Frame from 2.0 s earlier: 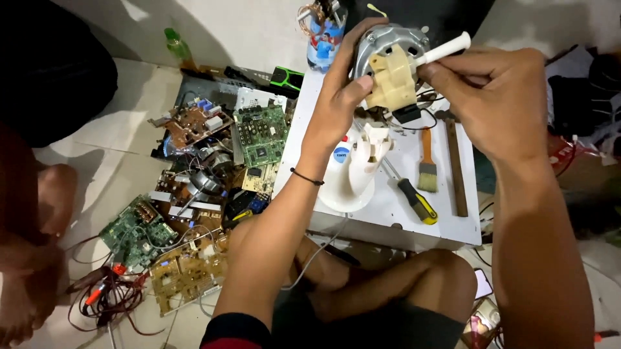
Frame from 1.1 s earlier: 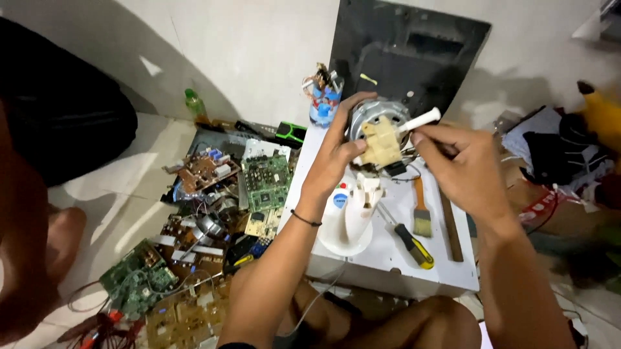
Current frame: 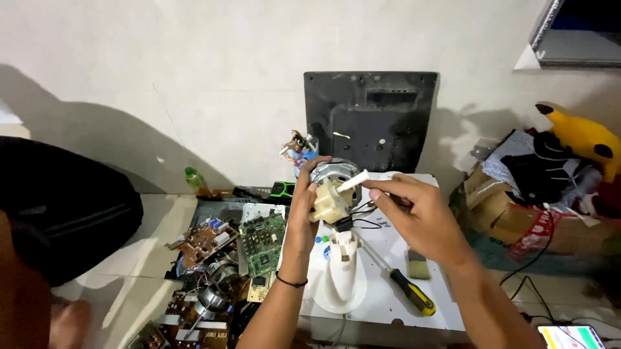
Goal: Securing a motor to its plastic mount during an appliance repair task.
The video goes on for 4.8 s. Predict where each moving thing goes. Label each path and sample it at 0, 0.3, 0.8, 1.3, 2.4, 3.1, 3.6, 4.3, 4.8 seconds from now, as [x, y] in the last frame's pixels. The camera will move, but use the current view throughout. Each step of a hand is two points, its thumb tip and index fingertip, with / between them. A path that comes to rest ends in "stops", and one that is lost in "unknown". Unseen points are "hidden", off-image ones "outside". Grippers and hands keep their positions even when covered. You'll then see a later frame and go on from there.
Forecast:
silver fan motor: [335, 178] [331, 178] [360, 179] [344, 179] [329, 189] [327, 187] stops
beige gearbox with white knob: [330, 202] [327, 201] [353, 203] [343, 204] [346, 209] [347, 204] stops
left hand: [312, 183]/[324, 156] [312, 192]/[322, 157] [346, 194]/[337, 158] [327, 193]/[328, 160] [311, 191]/[322, 164] [306, 193]/[319, 163] stops
right hand: [378, 194]/[364, 184] [418, 251]/[406, 242] [421, 264]/[410, 259] [409, 250]/[404, 244] [398, 210]/[360, 195] [383, 209]/[361, 189] [375, 212]/[362, 190] [372, 207]/[363, 189] [379, 206]/[365, 188]

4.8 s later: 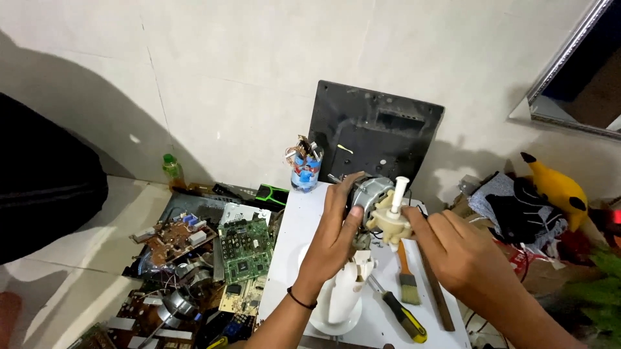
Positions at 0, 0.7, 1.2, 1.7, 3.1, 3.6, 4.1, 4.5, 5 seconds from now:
left hand: [356, 206]/[361, 173] [359, 208]/[359, 173] [362, 229]/[362, 175] [399, 240]/[363, 176] [417, 249]/[362, 178] [399, 255]/[347, 196] outside/[339, 337] [329, 315]/[333, 297] [376, 306]/[385, 313]
right hand: [421, 228]/[409, 208] [422, 226]/[403, 208] [438, 218]/[403, 210] [422, 223]/[409, 208] unknown

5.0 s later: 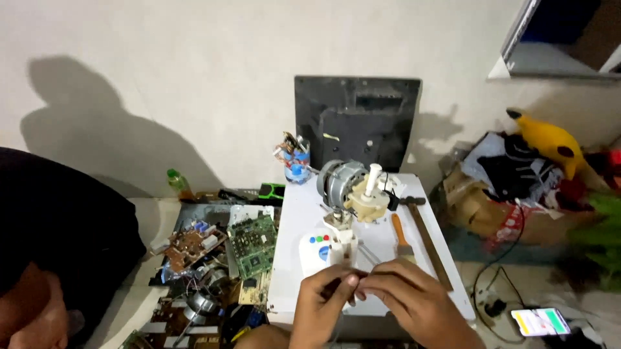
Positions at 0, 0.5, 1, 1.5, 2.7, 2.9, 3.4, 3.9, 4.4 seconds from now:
silver fan motor: [343, 183] [343, 183] [341, 181] [346, 180] [363, 173] [364, 173] [362, 172] [359, 175] [355, 177]
beige gearbox with white knob: [369, 203] [369, 203] [373, 195] [379, 182] [391, 173] stops
long screwdriver with black and yellow handle: [371, 259] [371, 259] [371, 259] [371, 259] [371, 259] [371, 259] [371, 259] [389, 264] [404, 272]
left hand: [356, 275]/[366, 280] [312, 207]/[310, 191] [317, 182]/[322, 166] [308, 185]/[312, 177] [347, 186]/[349, 171] [350, 178]/[351, 164] [340, 175]/[344, 162] [342, 177]/[341, 157] [337, 184]/[338, 156]
right hand: [372, 293]/[363, 283] [401, 307]/[392, 297] [407, 253]/[401, 246] [390, 188]/[385, 189] [386, 240]/[382, 236] [379, 245]/[379, 246] [384, 246]/[382, 250] [394, 274]/[398, 263] [413, 289]/[412, 271]

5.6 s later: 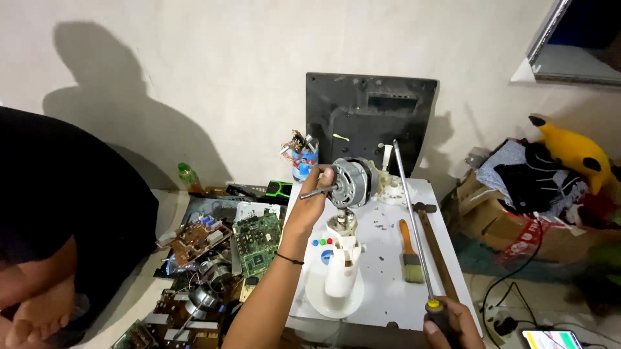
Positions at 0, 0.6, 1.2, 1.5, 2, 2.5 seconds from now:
silver fan motor: [350, 182] [344, 183] [342, 184] [342, 185] [340, 184] [336, 187]
beige gearbox with white knob: [387, 182] [371, 176] [347, 202] [335, 215] [313, 239] [313, 239]
long screwdriver with black and yellow handle: [421, 257] [414, 248] [439, 259] [447, 257] stops
left hand: [330, 171]/[336, 177] [335, 173]/[343, 162] [344, 174]/[348, 160] [342, 176]/[343, 157] [340, 175]/[341, 160] [345, 176]/[348, 159]
right hand: [426, 321]/[432, 301] [431, 321]/[436, 291] [483, 332]/[473, 295] [495, 333]/[488, 296] stops

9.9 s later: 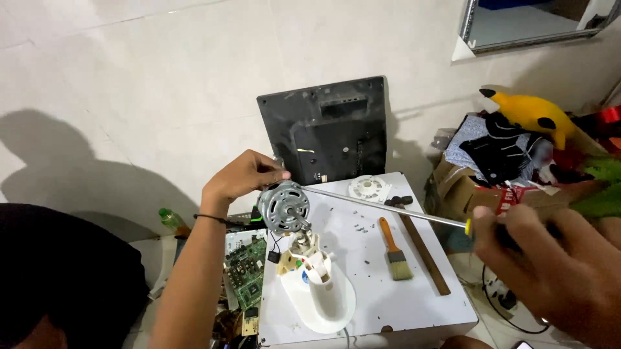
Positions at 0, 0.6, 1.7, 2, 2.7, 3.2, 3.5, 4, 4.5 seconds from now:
long screwdriver with black and yellow handle: [427, 217] [384, 270] [380, 279] stops
small metal screw: hidden hidden hidden hidden [354, 309] [349, 319] [353, 314] [355, 316] [359, 325]
small metal nut: hidden hidden hidden hidden hidden [340, 319] [342, 314] [348, 317] [352, 327]
left hand: [291, 174]/[267, 187] [268, 157]/[284, 163] [287, 170]/[295, 175] [287, 171]/[296, 178] [305, 309]/[301, 304] [344, 320]/[338, 319] [342, 315]/[340, 310] [350, 319]/[346, 315] [353, 330]/[349, 329]
right hand: [495, 245]/[485, 216] [397, 292]/[404, 285] [305, 179]/[294, 169] [303, 186]/[297, 182] [360, 304]/[359, 305] [356, 320]/[354, 313] [362, 314]/[361, 311] [363, 319]/[360, 313] [366, 326]/[372, 343]

